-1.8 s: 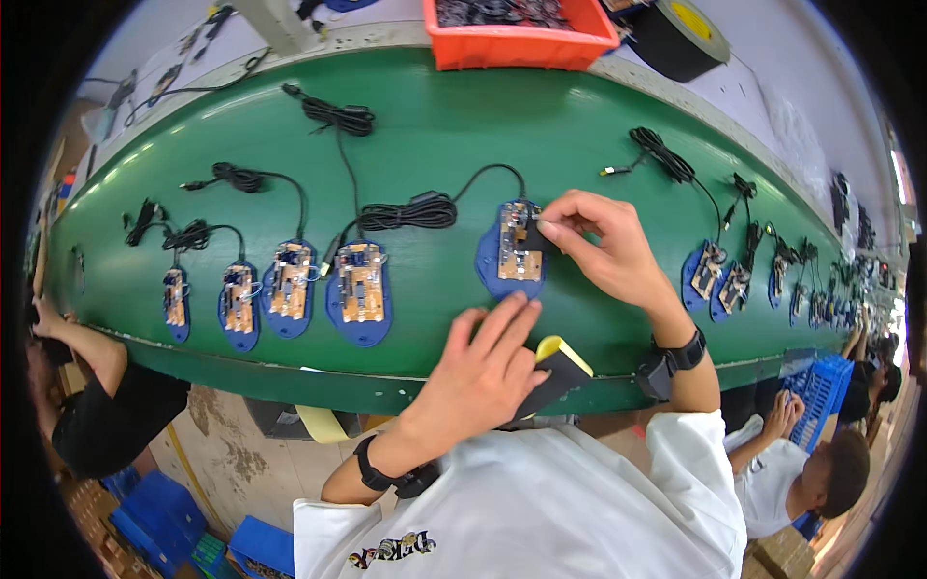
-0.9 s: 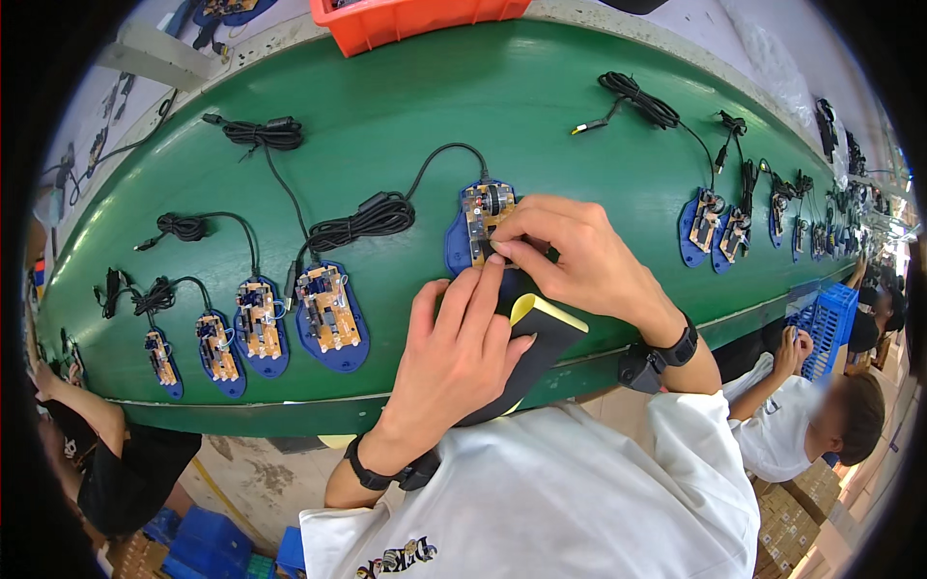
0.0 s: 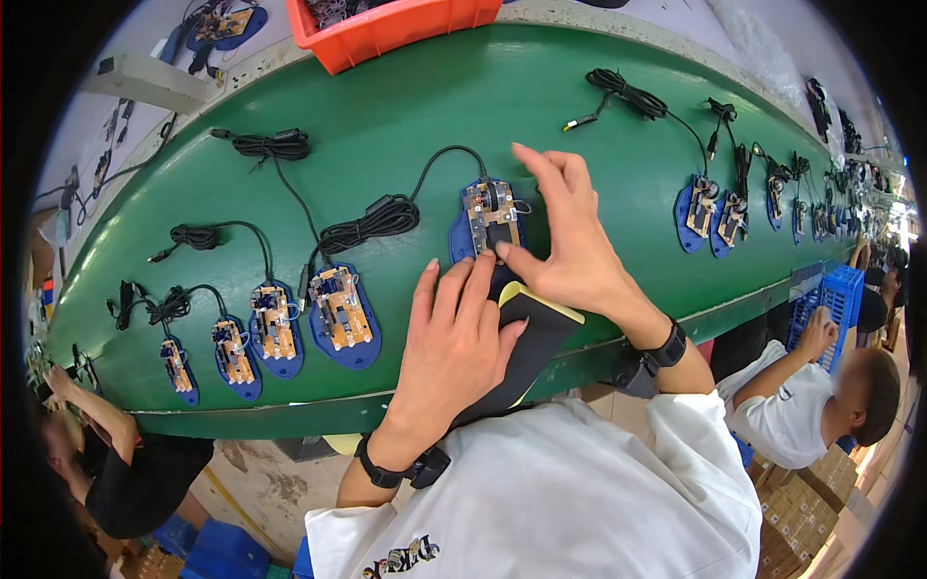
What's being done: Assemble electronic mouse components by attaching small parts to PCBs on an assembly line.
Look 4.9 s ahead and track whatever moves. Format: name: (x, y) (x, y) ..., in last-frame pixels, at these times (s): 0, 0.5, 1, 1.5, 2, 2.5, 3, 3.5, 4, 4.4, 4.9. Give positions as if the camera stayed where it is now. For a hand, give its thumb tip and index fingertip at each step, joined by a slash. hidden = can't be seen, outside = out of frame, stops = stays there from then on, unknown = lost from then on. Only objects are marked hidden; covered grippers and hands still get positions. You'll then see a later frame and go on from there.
black adhesive sheet with yellow backing: (533, 337) (453, 362) (439, 362) (441, 364) (440, 361) (434, 365) (321, 383) (326, 393) (356, 395) (416, 388) (429, 385)
blue mouse base with circuit board and cable: (342, 314) (342, 314) (361, 264) (360, 275) (352, 287) (360, 285) (316, 303) (316, 303) (316, 303) (316, 303) (329, 294)
small black adhesive patch: hidden hidden hidden hidden hidden hidden hidden hidden (352, 269) (363, 298) (360, 298)
black scroll wheel: hidden hidden hidden (380, 204) (353, 248) (371, 242) (365, 245) (358, 249) (351, 253) stops
left hand: (513, 326)/(484, 305) (441, 362)/(410, 358) (424, 336)/(395, 336) (418, 355)/(386, 353) (423, 357)/(390, 353) (418, 358)/(391, 352) (334, 397)/(290, 331) (327, 372)/(301, 388) (350, 390)/(332, 374) (416, 397)/(375, 381) (428, 386)/(382, 367)
right hand: (512, 241)/(517, 154) (512, 71)/(490, 10) outside (382, 222)/(339, 204) (370, 269)/(344, 246) (374, 259)/(357, 228) (357, 368)/(330, 329) (352, 352)/(334, 338) (383, 249)/(377, 221) (379, 296)/(357, 279) (376, 304)/(354, 289)

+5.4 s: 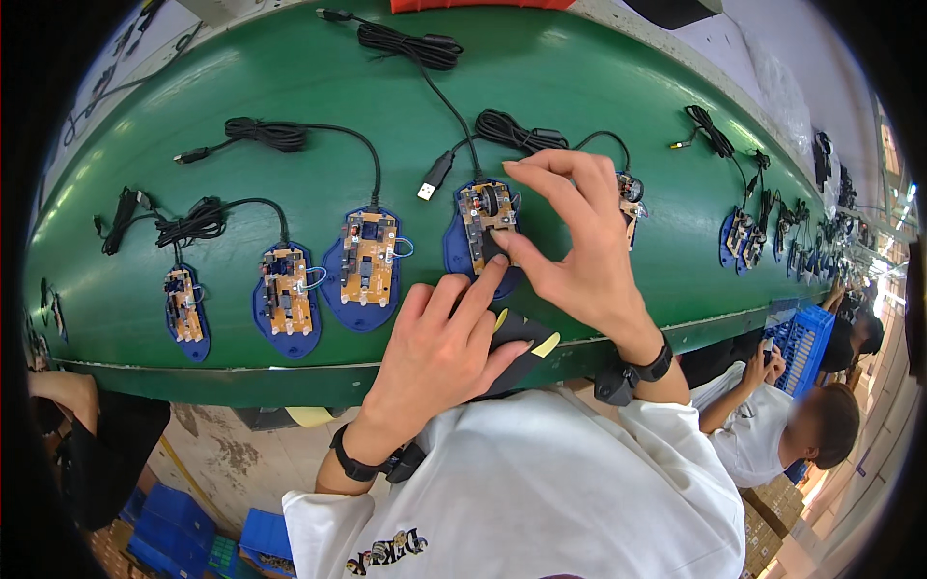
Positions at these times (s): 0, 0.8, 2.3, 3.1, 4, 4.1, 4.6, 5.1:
black adhesive sheet with yellow backing: (519, 347) (463, 362) (450, 358) (436, 360) (367, 381) (355, 374) (356, 384) (382, 392)
blue mouse base with circuit board and cable: (485, 234) (482, 239) (585, 212) stops
blue mouse base with circuit board and cable: (364, 266) (364, 266) (400, 254) stops
small black adhesive patch: (494, 243) (593, 221) stops
small black adhesive patch: hidden hidden hidden hidden hidden hidden (366, 349) (405, 294)
left hand: (514, 347)/(468, 325) (458, 366)/(400, 368) (443, 364)/(399, 350) (430, 355)/(399, 337) (333, 344)/(325, 364) (321, 337)/(319, 354) (328, 350)/(325, 359) (374, 401)/(350, 384)
right hand: (514, 233)/(510, 171) (466, 274)/(451, 213) (426, 233)/(406, 206) (413, 216)/(395, 167) (392, 347)/(389, 327) (395, 354)/(391, 342) (380, 347)/(377, 320) (432, 293)/(419, 257)

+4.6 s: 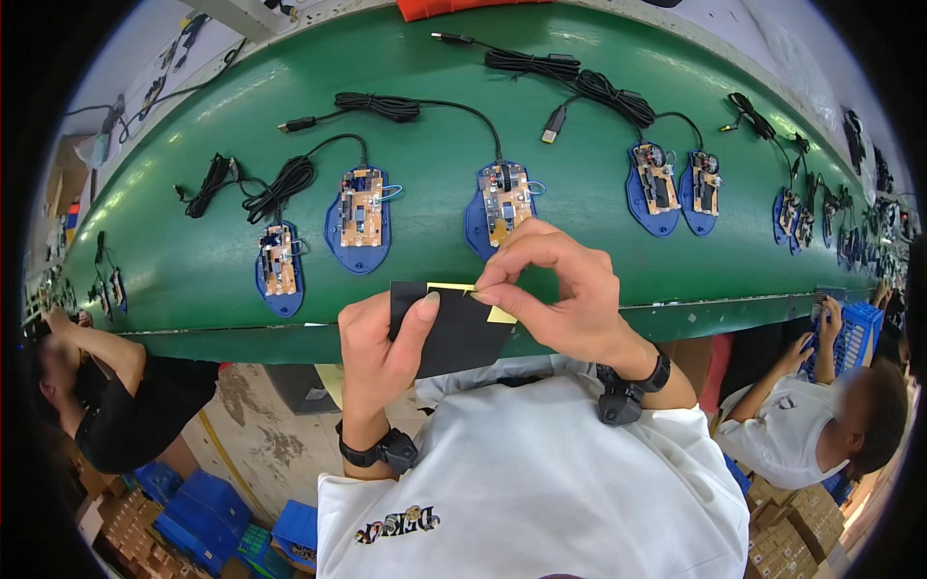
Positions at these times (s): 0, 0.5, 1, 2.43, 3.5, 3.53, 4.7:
black adhesive sheet with yellow backing: (458, 327) (481, 337) (536, 325) (528, 325) (516, 322) (507, 323) (416, 335)
blue mouse base with circuit board and cable: (501, 208) (501, 208) (501, 208) (503, 211) (513, 220) (515, 220) (533, 153)
blue mouse base with circuit board and cable: (359, 217) (359, 217) (359, 217) (359, 217) (359, 217) (359, 217) (394, 210)
small black adhesive patch: (472, 291) (513, 236) (513, 220) (512, 220) (526, 227) (522, 228) hidden
left hand: (432, 295)/(424, 309) (474, 345)/(449, 330) (529, 330)/(489, 313) (524, 317)/(485, 297) (508, 306)/(474, 287) (494, 312)/(461, 294) (411, 332)/(377, 327)
right hand: (483, 293)/(488, 259) (536, 239)/(530, 201) (527, 208)/(504, 174) (523, 215)/(530, 140) (539, 215)/(514, 150) (533, 219)/(507, 154) (395, 186)/(371, 163)

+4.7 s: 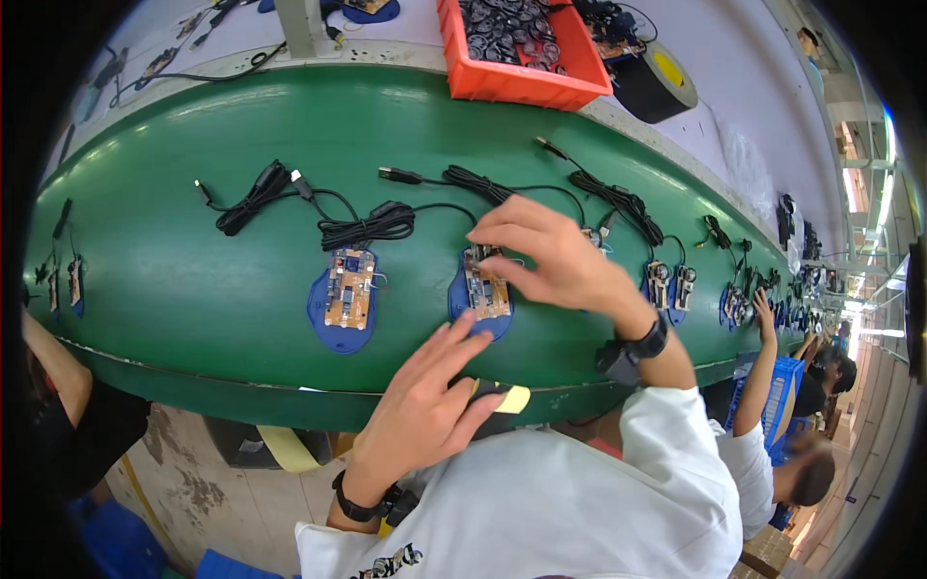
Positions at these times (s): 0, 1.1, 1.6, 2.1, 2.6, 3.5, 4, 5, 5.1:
black adhesive sheet with yellow backing: (495, 404) (476, 395) (367, 363) (453, 396) (490, 404) (499, 383) (494, 387) (478, 388) (439, 381)
black scroll wheel: (485, 255) (487, 261) (493, 261) (500, 261) (507, 260) stops
left hand: (492, 401)/(450, 396) (464, 373)/(449, 354) (307, 352)/(301, 345) (405, 346)/(392, 362) (483, 393)/(470, 378) (493, 362)/(465, 346) (491, 364)/(464, 347) (470, 380)/(448, 364) (420, 365)/(400, 356)
right hand: (487, 268)/(477, 242) (470, 292)/(478, 219) (453, 376)/(458, 346) (474, 378)/(487, 372) (503, 296)/(503, 283) (499, 290)/(495, 280) (496, 276)/(526, 218) (514, 291)/(519, 232) (525, 216)/(526, 177)

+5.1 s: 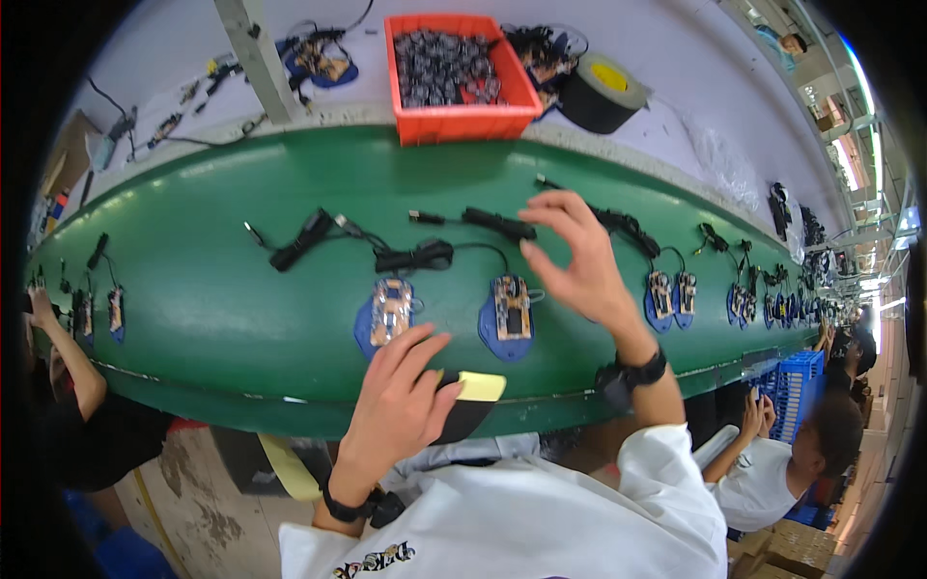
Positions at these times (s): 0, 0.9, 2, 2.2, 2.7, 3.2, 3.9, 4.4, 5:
black adhesive sheet with yellow backing: (468, 402) (447, 420) (438, 414) (441, 414) (442, 416) (440, 415) (380, 400) (370, 403) (388, 401)
blue mouse base with circuit board and cable: (388, 317) (416, 314) (406, 322) (407, 323) (408, 322) (408, 322) (377, 306) stops
small black adhesive patch: hidden hidden hidden hidden hidden hidden hidden (342, 359) (441, 277)
left hand: (449, 389)/(432, 382) (426, 405)/(406, 395) (421, 392)/(405, 382) (425, 392)/(408, 382) (428, 394)/(411, 380) (426, 393)/(408, 379) (361, 371)/(340, 386) (356, 375)/(348, 375) (374, 389)/(345, 398)
right hand: (529, 249)/(525, 215) (435, 197)/(419, 176) (431, 298)/(419, 283) (437, 300)/(423, 286) (418, 305)/(419, 284) (424, 303)/(422, 266) (372, 391)/(355, 350) (369, 374)/(357, 354) (443, 306)/(443, 293)

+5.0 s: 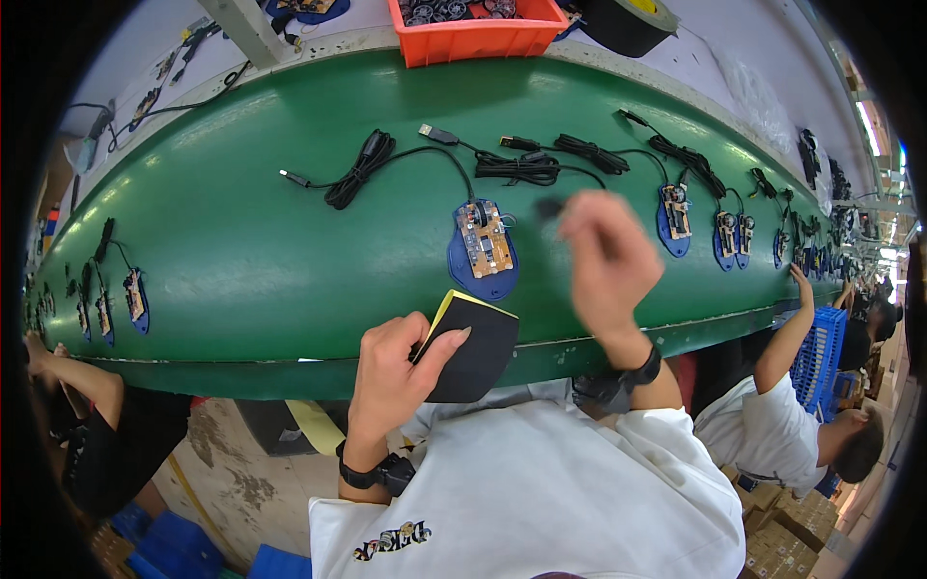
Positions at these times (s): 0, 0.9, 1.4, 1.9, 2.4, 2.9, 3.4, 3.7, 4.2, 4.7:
black adhesive sheet with yellow backing: (469, 347) (520, 347) (520, 342) (519, 344) (487, 346) (399, 338) (360, 344) (315, 368) (364, 331) (359, 248)
blue mouse base with circuit board and cable: (482, 248) (475, 246) (476, 241) (478, 243) (480, 242) (590, 227) stops
blue mouse base with circuit board and cable: hidden hidden hidden hidden hidden (545, 6) outside outside (358, 146) (375, 95)
small black adhesive patch: (549, 208) (487, 256) (487, 247) (487, 247) (547, 238) (597, 232) stops
left hand: (453, 336)/(419, 349) (504, 338)/(473, 326) (500, 332)/(471, 324) (499, 332)/(469, 323) (466, 337)/(447, 328) (369, 317)/(362, 306) (322, 324)/(322, 310) (252, 366)/(280, 336) (337, 295)/(318, 305) (387, 128)/(364, 136)
right hand: (535, 240)/(540, 226) (497, 254)/(492, 245) (496, 253)/(487, 231) (499, 261)/(499, 194) (460, 252)/(455, 206) (547, 25)/(560, 9) unknown

